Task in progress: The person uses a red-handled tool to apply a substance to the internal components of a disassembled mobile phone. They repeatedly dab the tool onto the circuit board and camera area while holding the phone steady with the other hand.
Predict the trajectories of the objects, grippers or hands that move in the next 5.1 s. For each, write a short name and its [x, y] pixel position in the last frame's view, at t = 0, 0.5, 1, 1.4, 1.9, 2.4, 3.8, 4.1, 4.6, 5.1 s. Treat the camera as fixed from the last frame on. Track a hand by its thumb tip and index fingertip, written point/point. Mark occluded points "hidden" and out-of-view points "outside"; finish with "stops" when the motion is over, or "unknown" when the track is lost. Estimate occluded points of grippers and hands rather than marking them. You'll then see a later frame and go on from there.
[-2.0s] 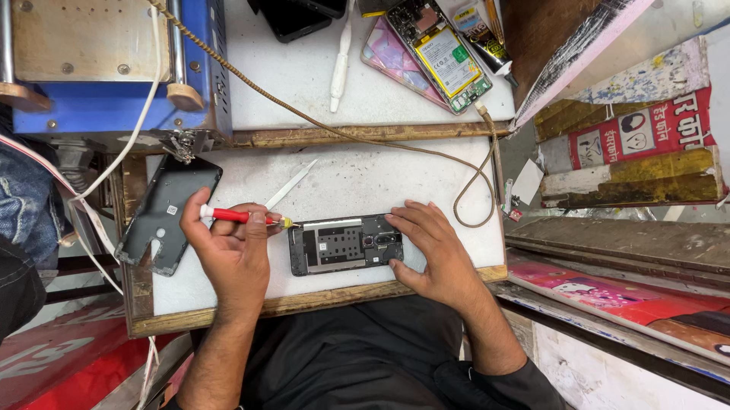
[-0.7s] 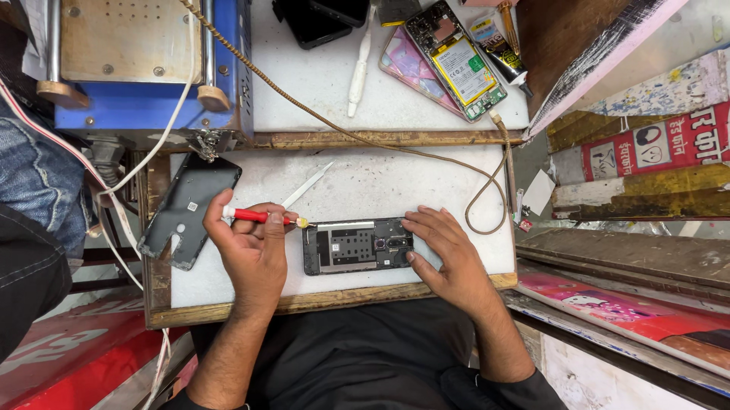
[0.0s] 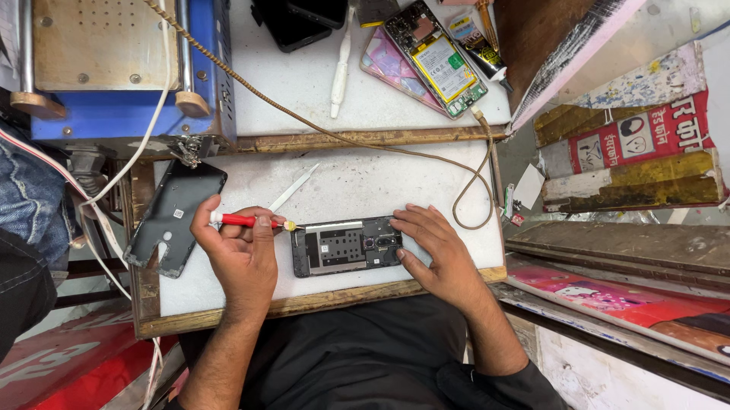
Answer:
red-handled screwdriver: [251, 221] [254, 226] [284, 234] [304, 225] [301, 225] hidden [307, 224] [295, 217] hidden hidden
left hand: [263, 218]/[227, 197] [271, 224]/[231, 206] [296, 231]/[292, 214] [310, 229]/[310, 206] [303, 231]/[306, 206] [303, 227]/[319, 205] [306, 230]/[310, 201] [305, 216]/[301, 193] [301, 229]/[312, 206] [304, 227]/[311, 205]

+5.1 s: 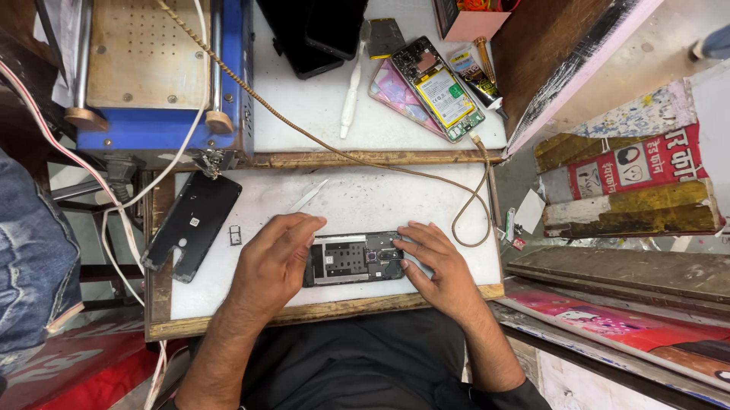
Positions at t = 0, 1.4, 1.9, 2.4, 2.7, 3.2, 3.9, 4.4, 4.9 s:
red-handled screwdriver: hidden [250, 247] [252, 248] [249, 248] [250, 250] [251, 255] hidden hidden [301, 257]
left hand: [312, 241]/[319, 219] [263, 251]/[224, 219] [263, 250]/[226, 219] [261, 251]/[221, 221] [261, 252]/[222, 221] [264, 256]/[221, 229] [302, 274]/[315, 256] [300, 264]/[311, 243] [297, 265]/[303, 242]

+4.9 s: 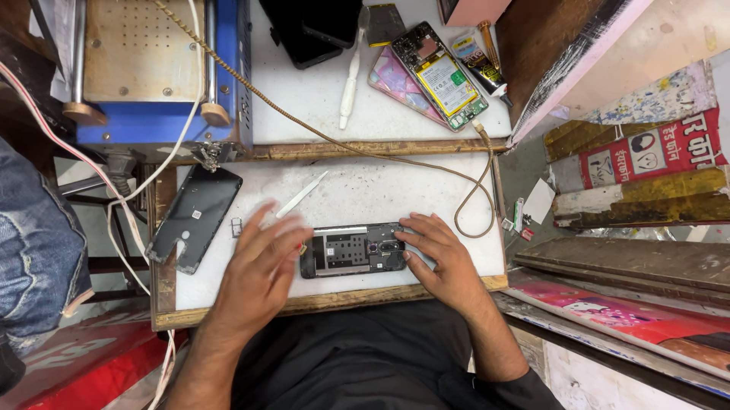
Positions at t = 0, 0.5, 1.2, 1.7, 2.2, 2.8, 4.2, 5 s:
red-handled screwdriver: [302, 247] [289, 243] [300, 247] [221, 222] [240, 246] [259, 258] [261, 258] [302, 269]
left hand: [299, 255]/[305, 231] [293, 252]/[292, 230] [303, 253]/[306, 237] [236, 224]/[191, 201] [258, 245]/[206, 220] [277, 261]/[233, 231] [276, 260]/[240, 234] [308, 290]/[319, 271]

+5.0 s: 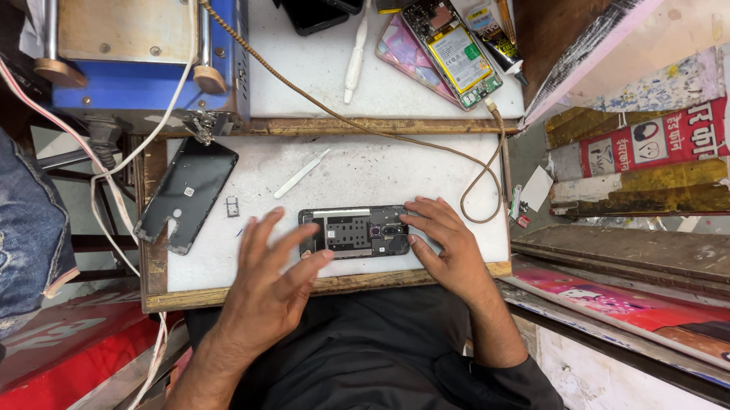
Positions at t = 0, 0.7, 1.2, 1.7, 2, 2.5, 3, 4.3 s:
red-handled screwdriver: [306, 253] hidden hidden hidden hidden [219, 188] [236, 222] [266, 237]
left hand: [311, 274]/[324, 256] [304, 266]/[317, 246] [305, 267]/[322, 243] [300, 268]/[319, 245] [304, 268]/[314, 242] [233, 192]/[183, 163] [250, 224]/[200, 194] [279, 240]/[250, 208]

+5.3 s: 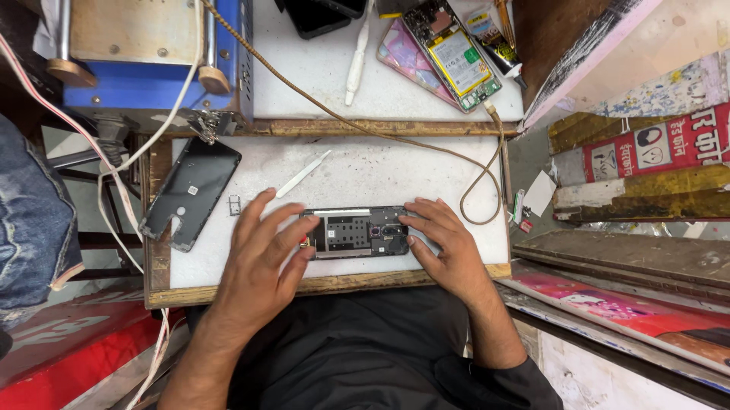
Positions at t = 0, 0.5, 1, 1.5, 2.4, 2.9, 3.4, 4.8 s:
red-handled screwdriver: [305, 241] [296, 237] [287, 232] [278, 227] [256, 209] [359, 230] [379, 233] [295, 219]
left hand: [302, 251]/[314, 224] [305, 250]/[318, 230] [308, 253]/[322, 229] [284, 227]/[267, 200] [268, 212]/[226, 180] [364, 238]/[341, 198] [387, 242]/[370, 206] [312, 217]/[288, 204]
right hand: [409, 241]/[402, 220] [409, 242]/[402, 219] [408, 241]/[401, 220] [409, 242]/[403, 220] [408, 242]/[402, 221] [406, 256]/[405, 231] [408, 259]/[413, 249] [413, 244]/[417, 211]

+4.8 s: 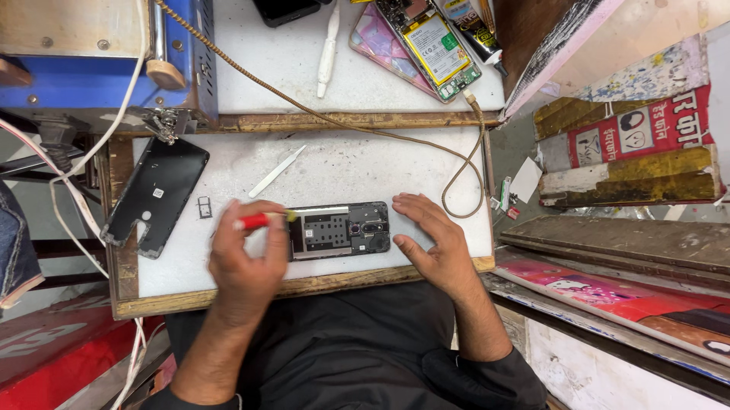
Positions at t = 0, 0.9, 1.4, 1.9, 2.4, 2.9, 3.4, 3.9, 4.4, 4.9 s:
red-handled screwdriver: [265, 220] [249, 220] [249, 217] [277, 211] [276, 206] [270, 198] [267, 200] [271, 202] [272, 209] [249, 201]
left hand: [284, 217]/[255, 205] [260, 215]/[226, 200] [261, 213]/[228, 197] [279, 214]/[281, 189] [279, 207]/[286, 181] [279, 208]/[280, 175] [276, 206]/[278, 179] [276, 205]/[281, 179] [279, 209]/[284, 181] [263, 207]/[234, 176]

